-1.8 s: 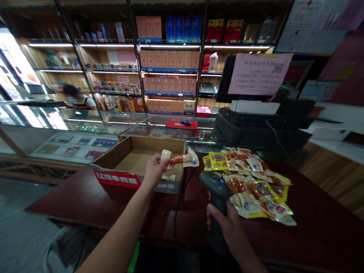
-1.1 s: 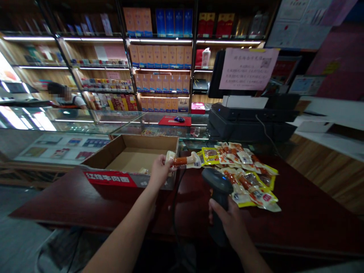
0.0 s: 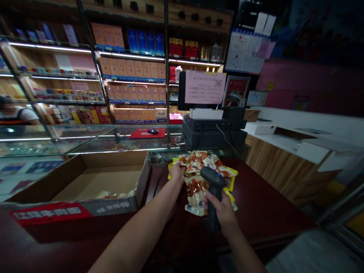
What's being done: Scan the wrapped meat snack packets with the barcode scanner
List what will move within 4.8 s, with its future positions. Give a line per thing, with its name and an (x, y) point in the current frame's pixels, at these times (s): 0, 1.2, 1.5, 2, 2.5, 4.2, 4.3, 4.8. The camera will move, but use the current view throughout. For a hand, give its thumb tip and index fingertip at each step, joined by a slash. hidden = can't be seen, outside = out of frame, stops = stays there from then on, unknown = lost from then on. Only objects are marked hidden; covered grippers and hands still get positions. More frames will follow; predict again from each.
black barcode scanner: (214, 194) (166, 201) (161, 201) (165, 202) (169, 200) (219, 195) (218, 195) (191, 208)
cream-ended meat snack packet: (114, 196) (116, 197) (118, 194) (131, 163) (141, 169) hidden (179, 161) (163, 173)
left hand: (182, 163)/(180, 161) (115, 179)/(106, 178) (112, 183)/(105, 181) (116, 165)/(110, 170) (128, 167)/(122, 173) unknown
right hand: (205, 191)/(209, 194) (157, 199)/(162, 197) (152, 200)/(158, 198) (156, 200)/(161, 198) (159, 201)/(166, 197) (210, 191)/(213, 195) (209, 192)/(212, 196) (186, 204)/(186, 201)

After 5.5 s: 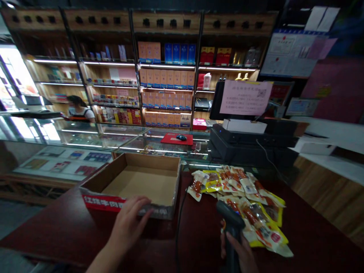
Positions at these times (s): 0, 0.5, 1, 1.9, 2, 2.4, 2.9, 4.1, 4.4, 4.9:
black barcode scanner: (232, 231) (232, 231) (233, 234) (232, 232) (232, 231) (231, 228) (226, 208) (224, 213) (211, 208) (193, 212)
shallow cardboard box with red label: (136, 184) (138, 186) (145, 165) (144, 166) stops
cream-ended meat snack packet: (197, 186) (197, 186) (197, 186) (197, 186) (197, 186) (197, 186) (197, 182) (197, 192) (188, 182) (153, 176)
left hand: (148, 209)/(152, 202) (121, 218)/(130, 215) (139, 192)/(141, 195) (140, 193)/(147, 188) (143, 194)/(149, 186) (191, 195)/(192, 188) (197, 189)/(194, 185) (201, 198)/(195, 193) (189, 186)/(184, 181) (157, 173)/(153, 167)
right hand: (226, 231)/(224, 227) (226, 231)/(223, 228) (227, 233)/(225, 231) (225, 232)/(222, 231) (225, 232)/(222, 234) (224, 225)/(222, 223) (221, 205)/(220, 205) (220, 209)/(218, 206) (206, 206)/(204, 206) (188, 210)/(188, 208)

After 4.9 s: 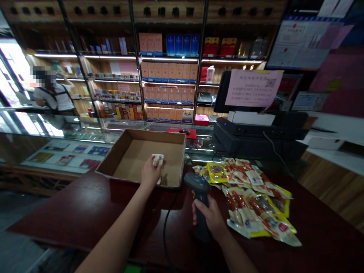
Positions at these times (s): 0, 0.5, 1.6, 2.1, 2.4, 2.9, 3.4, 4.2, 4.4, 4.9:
black barcode scanner: (200, 201) (235, 198) (236, 200) (237, 200) (236, 203) (231, 207) (230, 211) (242, 214) (240, 212) (238, 213)
shallow cardboard box with red label: (145, 158) (145, 158) (145, 158) (145, 158) (145, 158) (144, 161) (137, 171) (137, 169) (133, 180) (128, 180)
cream-ended meat snack packet: hidden (203, 171) (209, 175) (214, 173) (181, 160) (161, 186) stops
cream-ended meat snack packet: (158, 167) (135, 194) stops
left hand: (161, 164)/(157, 158) (203, 179)/(202, 173) (204, 182)/(203, 176) (211, 180)/(209, 173) (180, 167)/(176, 161) (165, 193)/(163, 189) (163, 200)/(165, 204) (182, 199)/(184, 185) (173, 205)/(179, 206) (178, 195)/(181, 197)
right hand: (194, 199)/(194, 197) (229, 194)/(227, 195) (230, 196)/(229, 201) (232, 197)/(230, 197) (230, 199)/(229, 200) (226, 204)/(224, 198) (225, 208)/(222, 201) (236, 208)/(235, 209) (235, 208)/(233, 209) (234, 209)/(231, 204)

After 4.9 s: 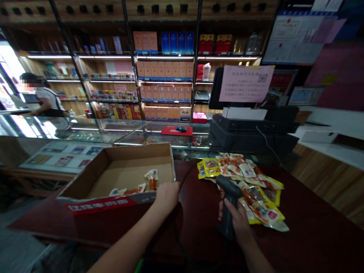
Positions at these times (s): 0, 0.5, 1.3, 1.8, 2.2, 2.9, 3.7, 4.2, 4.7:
black barcode scanner: (229, 202) (231, 201) (234, 201) (232, 202) (232, 202) (224, 199) (207, 194) (228, 192) (228, 193)
yellow-edged meat snack packet: (212, 167) (212, 167) (212, 166) (201, 175) (203, 177) (184, 161) (139, 169) stops
left hand: (173, 188)/(176, 191) (172, 189)/(175, 191) (209, 168)/(206, 171) (197, 175)/(195, 173) (199, 176)/(198, 175) (177, 164)/(177, 158) (175, 165)/(174, 158) (210, 170)/(200, 167) (210, 178)/(201, 172)
right hand: (224, 199)/(224, 195) (226, 198)/(225, 198) (229, 196)/(229, 200) (228, 198)/(227, 199) (228, 198)/(226, 197) (220, 196)/(217, 190) (203, 191)/(201, 188) (224, 189)/(223, 190) (222, 189)/(222, 189)

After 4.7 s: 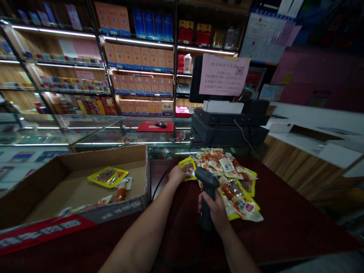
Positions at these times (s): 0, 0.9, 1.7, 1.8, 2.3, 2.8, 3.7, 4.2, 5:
black barcode scanner: (208, 193) (207, 194) (206, 195) (206, 195) (176, 206) (186, 205) (223, 200) (221, 201) (218, 202)
yellow-edged meat snack packet: (188, 168) (187, 161) (187, 157) (189, 156) (133, 154) (120, 177) stops
cream-ended meat snack packet: hidden hidden hidden hidden hidden (191, 171) (196, 165) (192, 175) (190, 172)
left hand: (191, 176)/(182, 171) (182, 163)/(180, 164) (182, 161)/(180, 162) (182, 160)/(181, 161) (123, 162)/(121, 157) (140, 165)/(132, 154) (210, 165)/(204, 168) (184, 171)/(181, 172) (188, 178)/(186, 174)
right hand: (202, 190)/(202, 189) (201, 191)/(201, 190) (200, 192)/(201, 191) (201, 192)/(201, 191) (169, 205)/(170, 202) (180, 204)/(179, 196) (219, 197)/(218, 200) (216, 197)/(216, 202) (214, 201)/(213, 200)

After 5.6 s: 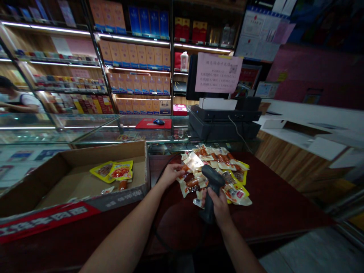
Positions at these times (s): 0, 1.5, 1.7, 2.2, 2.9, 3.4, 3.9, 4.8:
black barcode scanner: (212, 189) (190, 186) (210, 182) (219, 183) (214, 186) (212, 187) (213, 186) (197, 187)
cream-ended meat snack packet: (188, 166) (94, 184) stops
cream-ended meat snack packet: (201, 152) (201, 152) (201, 152) (198, 154) (185, 161) (184, 161) (183, 161) hidden
left hand: (187, 172)/(186, 169) (162, 159)/(161, 154) (186, 157)/(185, 160) (200, 156)/(198, 158) (179, 163)/(177, 161) (181, 170)/(182, 166) (181, 170)/(185, 166) unknown
right hand: (208, 187)/(207, 190) (185, 183)/(185, 181) (206, 180)/(206, 184) (215, 181)/(214, 184) (210, 185)/(210, 185) (208, 186)/(207, 188) (209, 184)/(207, 188) (192, 186)/(190, 185)

